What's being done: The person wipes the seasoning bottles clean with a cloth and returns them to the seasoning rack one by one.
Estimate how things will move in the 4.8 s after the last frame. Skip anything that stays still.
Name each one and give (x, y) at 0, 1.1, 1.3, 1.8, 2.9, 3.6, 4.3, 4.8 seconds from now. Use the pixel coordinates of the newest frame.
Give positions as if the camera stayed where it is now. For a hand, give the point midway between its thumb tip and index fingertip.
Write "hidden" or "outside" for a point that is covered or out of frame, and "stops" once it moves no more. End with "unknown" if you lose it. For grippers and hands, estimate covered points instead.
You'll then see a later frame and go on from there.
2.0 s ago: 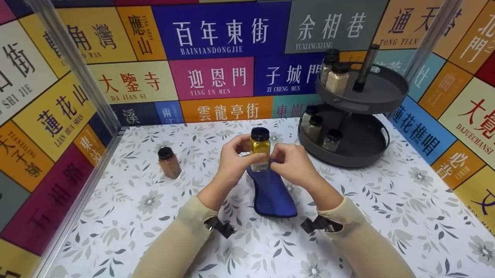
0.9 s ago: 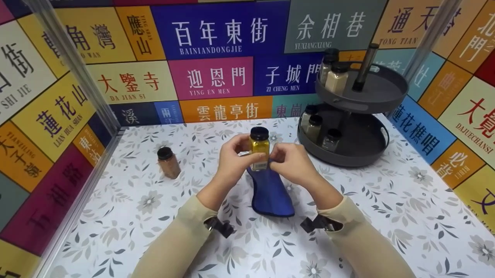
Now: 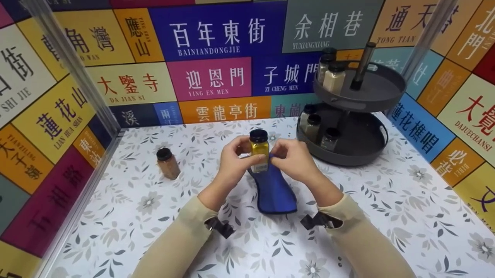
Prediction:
yellow seasoning bottle with black cap: (259, 150) (258, 148) (261, 151) (260, 150) (253, 144) (250, 141) (245, 139) (243, 137)
blue cloth: (274, 187) (273, 187) (274, 176) (272, 183) (264, 182) (274, 163) (267, 173) (259, 173)
left hand: (265, 144) (264, 142) (266, 145) (265, 144) (259, 138) (253, 135) (248, 135) (246, 133)
right hand: (277, 153) (275, 155) (278, 143) (275, 151) (273, 149) (287, 132) (280, 138) (273, 145)

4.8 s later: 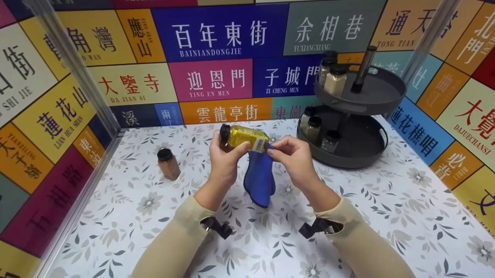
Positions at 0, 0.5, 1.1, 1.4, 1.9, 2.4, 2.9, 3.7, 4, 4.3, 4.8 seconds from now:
blue cloth: (260, 175) (269, 164) (270, 172) (267, 163) (273, 170) (265, 177) (267, 162) (265, 159) (270, 175) (270, 162) (270, 171)
right hand: (275, 146) (280, 140) (284, 141) (279, 143) (285, 140) (277, 148) (278, 143) (277, 144) (283, 143) stops

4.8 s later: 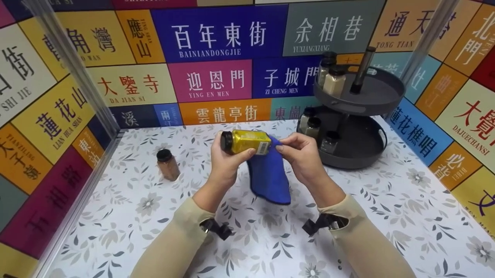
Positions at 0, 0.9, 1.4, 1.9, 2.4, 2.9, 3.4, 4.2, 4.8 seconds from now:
yellow seasoning bottle with black cap: (246, 142) (251, 145) (239, 140) (241, 142) (247, 147) (252, 151) (257, 154) (297, 132) (315, 128)
blue cloth: (269, 171) (275, 166) (267, 187) (272, 191) (277, 191) stops
left hand: (251, 138) (256, 141) (245, 136) (246, 141) (253, 145) (257, 148) (262, 153) (299, 131) (318, 128)
right hand: (282, 142) (284, 140) (276, 154) (292, 162) (341, 151) (334, 153) (334, 153) (328, 150) (325, 148)

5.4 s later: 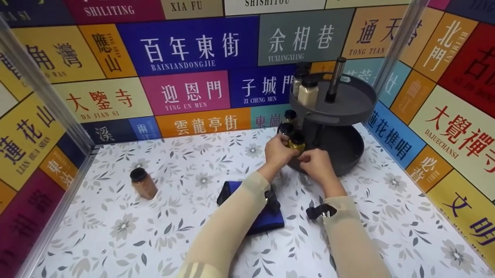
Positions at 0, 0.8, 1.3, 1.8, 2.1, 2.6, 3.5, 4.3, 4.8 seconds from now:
orange-brown seasoning bottle with black cap: (143, 184) (143, 184) (143, 184) (143, 184) (142, 183) (176, 172) (237, 166) (239, 170) (234, 166)
blue cloth: (261, 210) (261, 210) (261, 210) (250, 210) (249, 210) (245, 198) (249, 182) (252, 192) (247, 196)
left hand: (298, 142) (220, 165) (150, 151) (151, 178) (154, 179) (187, 168) (245, 163) (247, 167) (244, 162)
right hand: (305, 157) (295, 152) (266, 177) (270, 183) (271, 181) (262, 164) (261, 155) stops

